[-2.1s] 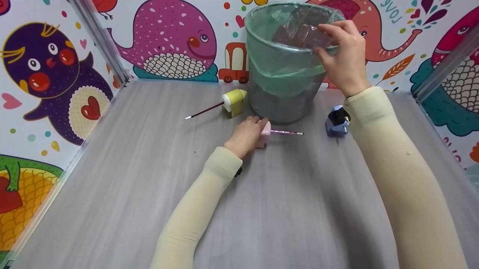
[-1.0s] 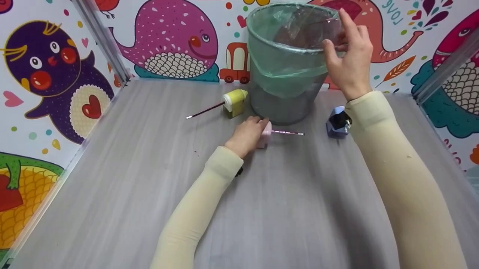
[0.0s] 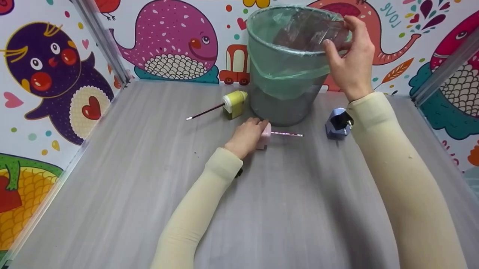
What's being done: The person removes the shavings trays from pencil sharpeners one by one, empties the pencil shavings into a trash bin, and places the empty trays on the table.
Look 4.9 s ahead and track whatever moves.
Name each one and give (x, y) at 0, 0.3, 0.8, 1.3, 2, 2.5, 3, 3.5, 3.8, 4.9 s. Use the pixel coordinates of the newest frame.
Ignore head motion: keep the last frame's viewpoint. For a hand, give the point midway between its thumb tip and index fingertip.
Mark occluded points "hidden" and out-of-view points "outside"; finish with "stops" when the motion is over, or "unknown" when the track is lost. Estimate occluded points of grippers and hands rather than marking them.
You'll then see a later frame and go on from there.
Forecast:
clear pinkish shavings tray: (335, 35) (338, 36) (339, 39) (343, 54) (316, 109) (311, 123) (308, 130) (300, 133) stops
right hand: (333, 32) (334, 34) (342, 37) (340, 56) (311, 116) (310, 134) (309, 139) (301, 137) stops

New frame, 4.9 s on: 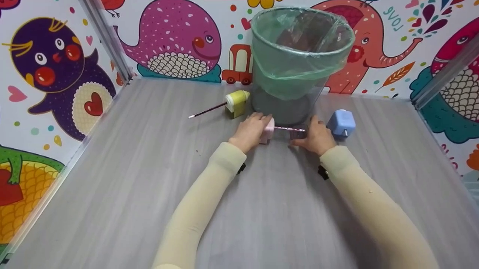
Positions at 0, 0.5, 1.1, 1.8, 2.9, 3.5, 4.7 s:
left hand: (266, 128) (267, 126) (264, 126) (237, 102) (232, 106) (228, 111) (233, 106)

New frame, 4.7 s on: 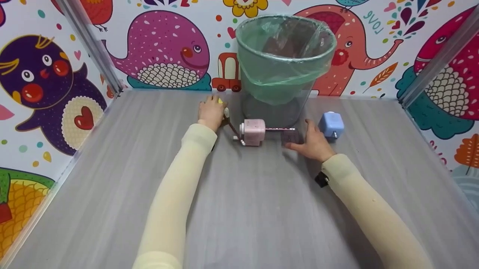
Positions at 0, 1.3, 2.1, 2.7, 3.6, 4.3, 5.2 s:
yellow sharpener with red pencil: (220, 112) (213, 127) (232, 145) (242, 147) (247, 148) (253, 149) (253, 148)
clear yellowish shavings tray: (225, 121) (217, 136) (234, 155) (243, 157) (248, 158) (253, 157) (255, 158)
left hand: (223, 113) (213, 127) (231, 146) (243, 146) (250, 145) (258, 143) (257, 142)
right hand: (296, 135) (300, 138) (283, 160) (284, 161) (285, 166) (264, 159) (261, 156)

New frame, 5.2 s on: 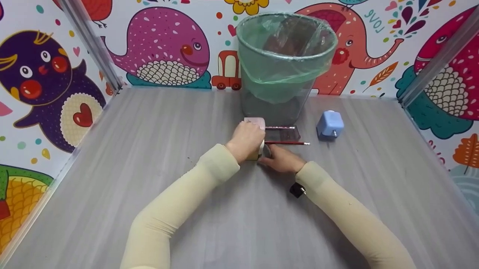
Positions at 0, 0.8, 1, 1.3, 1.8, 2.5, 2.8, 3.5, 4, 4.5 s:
left hand: (257, 140) (258, 144) (258, 144) (258, 145) (257, 147) (258, 150) (257, 147) stops
right hand: (260, 154) (255, 156) (255, 157) (255, 158) (256, 156) (257, 158) (257, 156) (255, 159) (255, 158) (255, 162)

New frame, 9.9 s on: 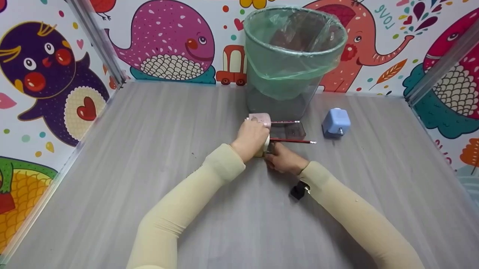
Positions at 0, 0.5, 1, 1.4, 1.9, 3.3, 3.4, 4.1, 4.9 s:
clear yellowish shavings tray: (263, 152) (273, 150) (279, 149) (287, 149) (301, 150) (317, 130) (317, 128) (309, 110) (321, 65)
right hand: (267, 163) (276, 160) (282, 157) (288, 157) (304, 154) (322, 136) (322, 135) (313, 116) (326, 71)

